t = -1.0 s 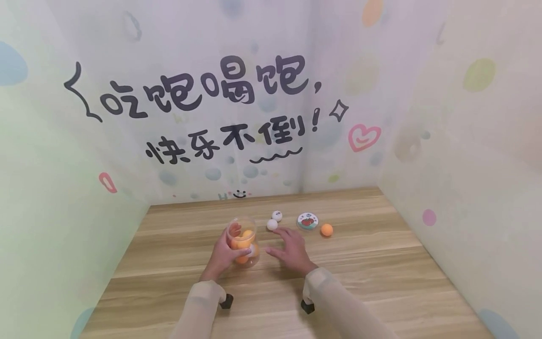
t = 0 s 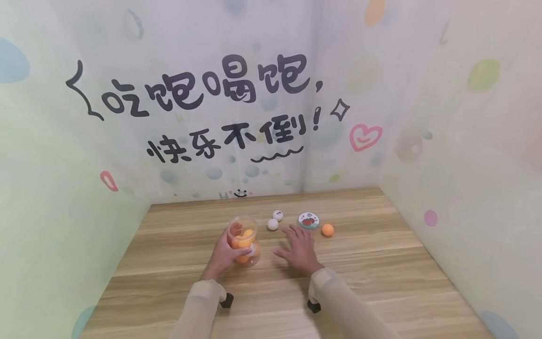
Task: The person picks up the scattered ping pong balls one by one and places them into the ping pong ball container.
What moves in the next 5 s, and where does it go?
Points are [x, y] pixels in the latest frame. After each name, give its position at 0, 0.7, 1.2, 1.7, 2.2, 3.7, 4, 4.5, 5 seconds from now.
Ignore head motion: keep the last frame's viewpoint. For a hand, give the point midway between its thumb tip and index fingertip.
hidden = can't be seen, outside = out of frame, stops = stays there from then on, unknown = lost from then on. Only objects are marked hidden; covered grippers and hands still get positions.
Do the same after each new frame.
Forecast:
right hand: [278, 240] [283, 242] [288, 241] [293, 237] [300, 235] unknown

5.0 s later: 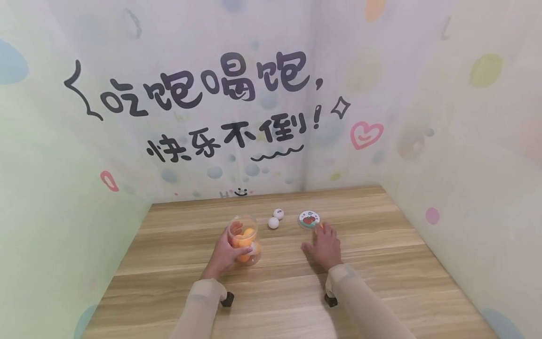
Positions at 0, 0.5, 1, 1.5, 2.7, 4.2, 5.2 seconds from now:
orange ping pong ball: [322, 228] [317, 232] [314, 234] [313, 236] [310, 239] [302, 236] [296, 236]
right hand: [308, 234] [308, 235] [306, 234] [306, 235] [305, 238] [295, 234] [288, 235]

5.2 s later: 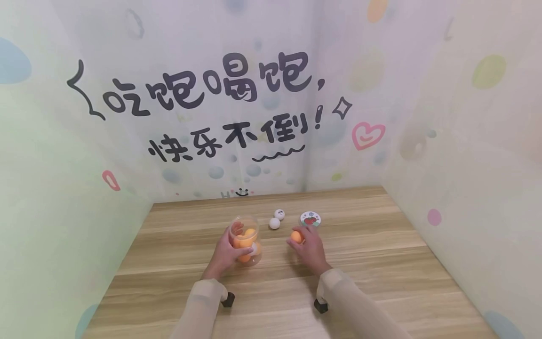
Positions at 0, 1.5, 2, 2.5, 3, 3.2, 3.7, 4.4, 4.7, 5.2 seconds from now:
orange ping pong ball: [297, 236] [284, 236] [280, 236] [274, 235] [267, 233] [264, 232] [262, 229] [256, 227] [255, 225] [251, 225]
right hand: [289, 235] [276, 233] [272, 232] [267, 232] [260, 229] [257, 228] [256, 225] [251, 225] [250, 222] [247, 222]

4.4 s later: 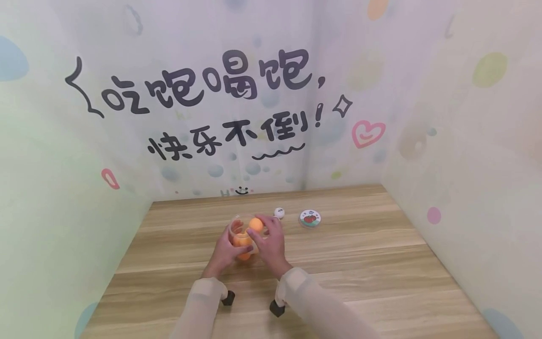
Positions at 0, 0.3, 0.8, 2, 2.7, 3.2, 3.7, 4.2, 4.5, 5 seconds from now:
orange ping pong ball: [256, 225] [255, 223] [251, 224] [241, 228] stops
right hand: [251, 223] [250, 220] [247, 220] [252, 226] [265, 230] [267, 231] [271, 231] stops

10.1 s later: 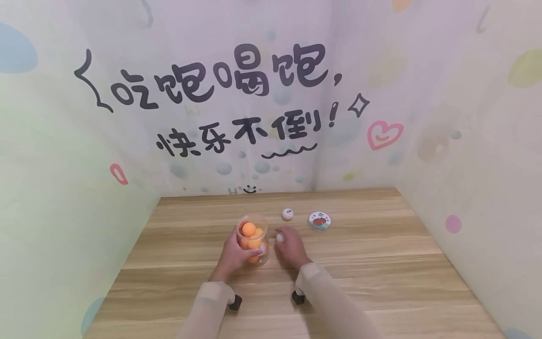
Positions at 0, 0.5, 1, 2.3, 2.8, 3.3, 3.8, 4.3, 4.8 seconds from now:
white ping pong ball: [280, 237] [283, 240] [285, 239] [277, 233] [275, 231] [273, 228] [267, 225] [262, 224] [259, 223]
right hand: [275, 237] [278, 238] [279, 238] [270, 231] [269, 229] [266, 225] [261, 224] [256, 221] [255, 220]

